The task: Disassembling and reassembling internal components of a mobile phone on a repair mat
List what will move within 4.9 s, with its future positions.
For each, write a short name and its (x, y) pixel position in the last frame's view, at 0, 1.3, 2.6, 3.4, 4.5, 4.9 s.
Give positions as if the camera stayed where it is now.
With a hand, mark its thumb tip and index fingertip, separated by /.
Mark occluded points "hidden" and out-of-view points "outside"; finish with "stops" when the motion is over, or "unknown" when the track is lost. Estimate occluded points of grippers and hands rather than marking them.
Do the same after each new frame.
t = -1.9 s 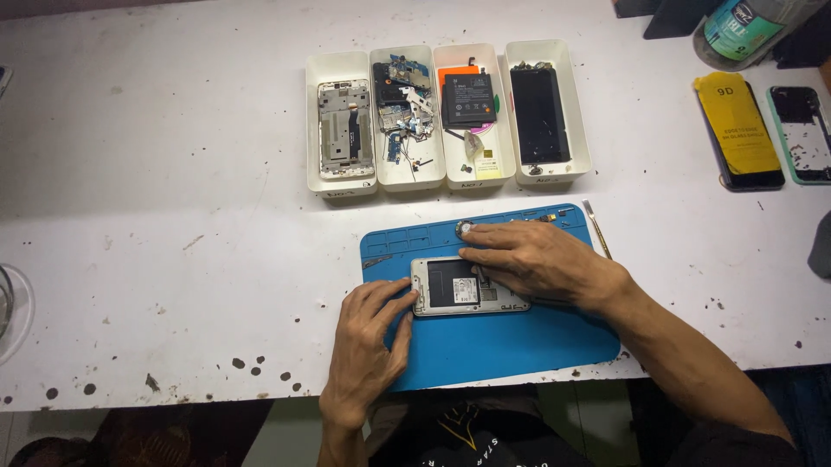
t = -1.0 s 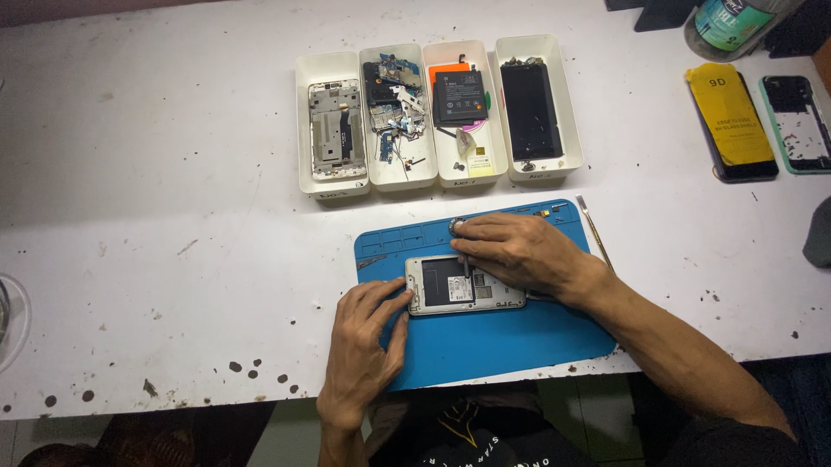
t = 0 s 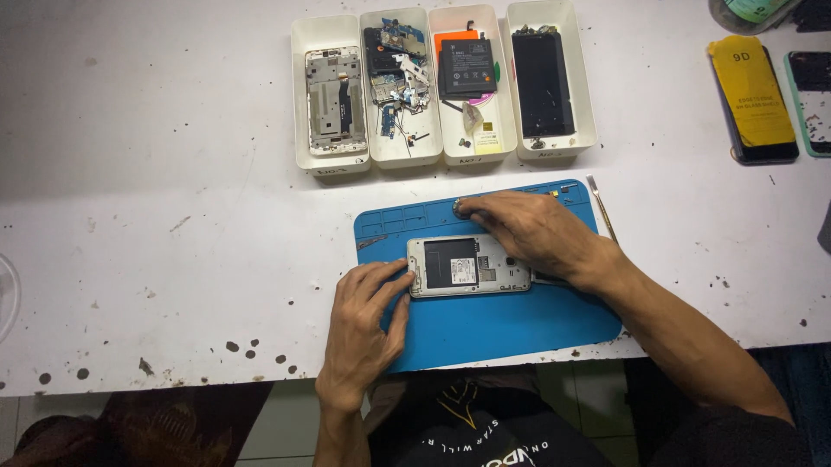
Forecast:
small thin dark screwdriver: hidden hidden (437, 268) (438, 269) (453, 261) (448, 272)
left hand: (408, 299)/(413, 272) (408, 298)/(411, 271) (403, 295)/(414, 275) (402, 297)/(413, 276) (428, 295)/(426, 294) (428, 296)/(425, 297)
right hand: (477, 225)/(460, 206) (462, 227)/(457, 212) (445, 274)/(436, 266) (445, 273)/(435, 265) (455, 269)/(441, 260) (453, 276)/(439, 269)

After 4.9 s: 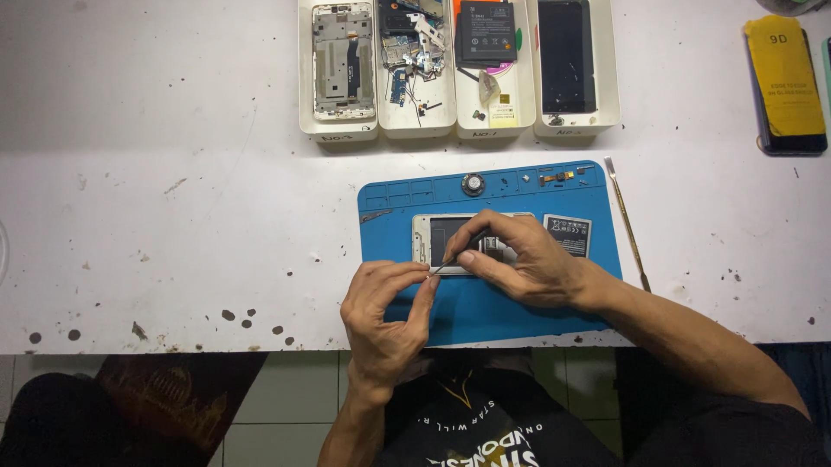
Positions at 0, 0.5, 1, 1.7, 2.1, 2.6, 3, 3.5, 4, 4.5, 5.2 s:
small thin dark screwdriver: (458, 252) (450, 262) (449, 273) (440, 264) (437, 264) hidden hidden hidden hidden hidden hidden
left hand: (436, 275)/(432, 276) (435, 278)/(429, 276) (432, 279)/(429, 276) (403, 272)/(404, 260) (407, 275)/(408, 266) (406, 274)/(408, 267) (409, 275)/(412, 268) (411, 275)/(419, 270) (416, 277)/(415, 270) (406, 283)/(405, 255) (403, 150)/(394, 153)
right hand: (464, 256)/(449, 248) (459, 261)/(450, 253) (454, 283)/(442, 270) (451, 265)/(437, 257) (447, 265)/(433, 258) (446, 266)/(433, 260) (443, 275)/(429, 270) (432, 281)/(425, 280) (434, 276)/(409, 265) (429, 279)/(410, 268) (433, 268)/(415, 272)

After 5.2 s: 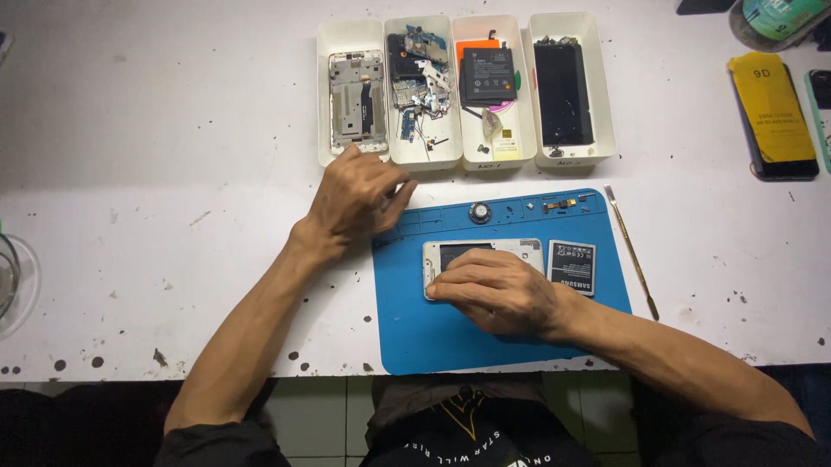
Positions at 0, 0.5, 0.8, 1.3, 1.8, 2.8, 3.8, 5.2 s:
left hand: (413, 182)/(404, 185) (429, 206)/(425, 203) stops
right hand: (443, 293)/(426, 297) (442, 294)/(425, 300) (439, 296)/(422, 303) (440, 298)/(422, 308) (435, 303)/(420, 303) (429, 305)/(429, 298) (435, 306)/(420, 303) (444, 298)/(423, 294)

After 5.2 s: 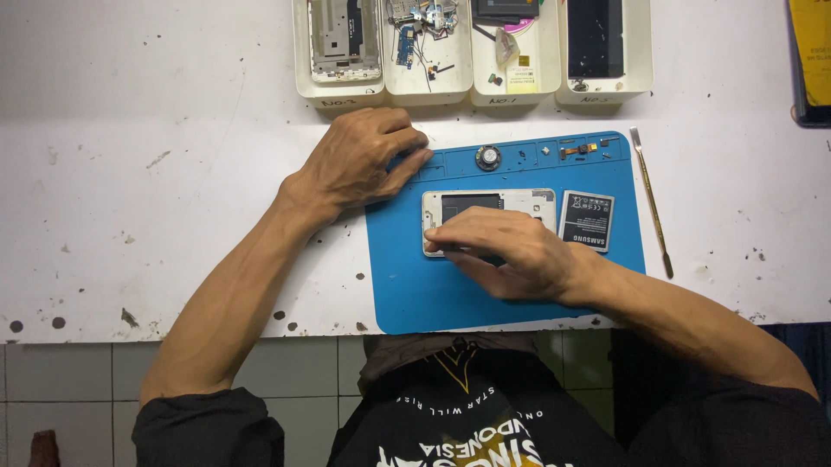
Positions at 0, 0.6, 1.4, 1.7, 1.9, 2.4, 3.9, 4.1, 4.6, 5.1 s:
white phone with open back: (488, 223) (488, 223) (493, 225) (494, 225) (493, 225) (492, 227) (478, 243) (479, 247) (478, 242) (472, 226)
left hand: (427, 147)/(420, 148) (425, 147)/(420, 147) (442, 216)/(432, 195) (442, 216)/(433, 196) (442, 214)/(432, 196) (441, 214)/(432, 195) (440, 294)/(428, 216) (448, 298)/(424, 222) (446, 294)/(424, 227) (446, 280)/(416, 223)
right hand: (448, 254)/(426, 251) (467, 236)/(444, 227) (446, 244)/(446, 239) (446, 246)/(452, 246) (435, 248)/(445, 246) (460, 230)/(474, 220) (534, 233)/(526, 186) (546, 201)/(513, 178) (542, 199)/(511, 180) (506, 226)/(498, 207)

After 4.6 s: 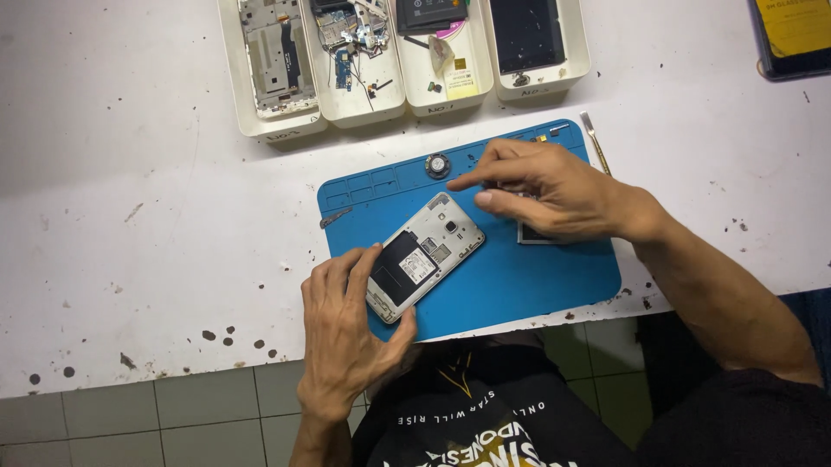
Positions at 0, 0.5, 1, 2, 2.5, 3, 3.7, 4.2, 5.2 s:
white phone with open back: (421, 257) (413, 242) (412, 241) (405, 243) (404, 246) (404, 245) (416, 248) (422, 248) (426, 247)
left hand: (410, 308)/(378, 245) (410, 294)/(368, 244) (412, 295)/(365, 243) (398, 305)/(339, 247) (399, 305)/(346, 249) (399, 305)/(349, 249) (390, 299)/(356, 238) (389, 292)/(373, 241) (445, 273)/(453, 233)
right hand: (484, 204)/(454, 189) (449, 237)/(441, 218) (438, 246)/(435, 230) (425, 278)/(422, 264) (444, 263)/(415, 254) (442, 275)/(414, 259) (445, 266)/(425, 256) (452, 280)/(432, 272) (446, 273)/(431, 274)

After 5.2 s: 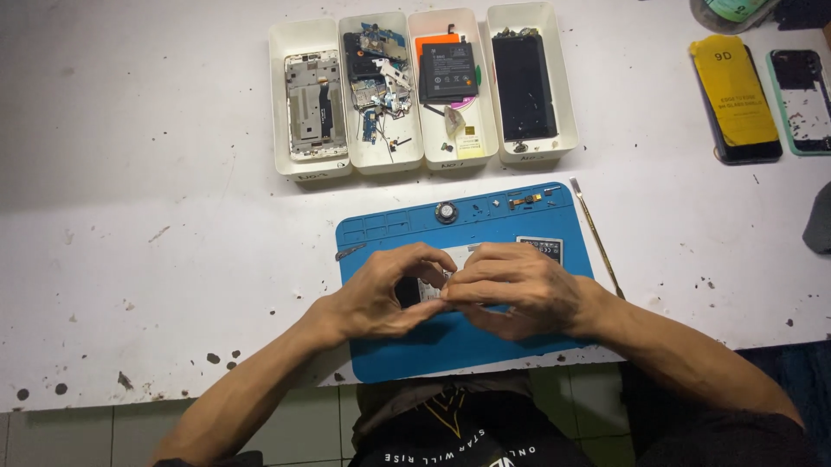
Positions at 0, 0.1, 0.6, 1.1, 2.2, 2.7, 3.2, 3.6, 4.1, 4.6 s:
left hand: (450, 305)/(460, 269) (451, 304)/(459, 270) (452, 302)/(456, 273) (446, 298)/(461, 266) (447, 305)/(461, 266) (450, 308)/(458, 267) (439, 301)/(456, 260) (449, 306)/(460, 265) (443, 304)/(459, 258) (383, 315)/(370, 278)

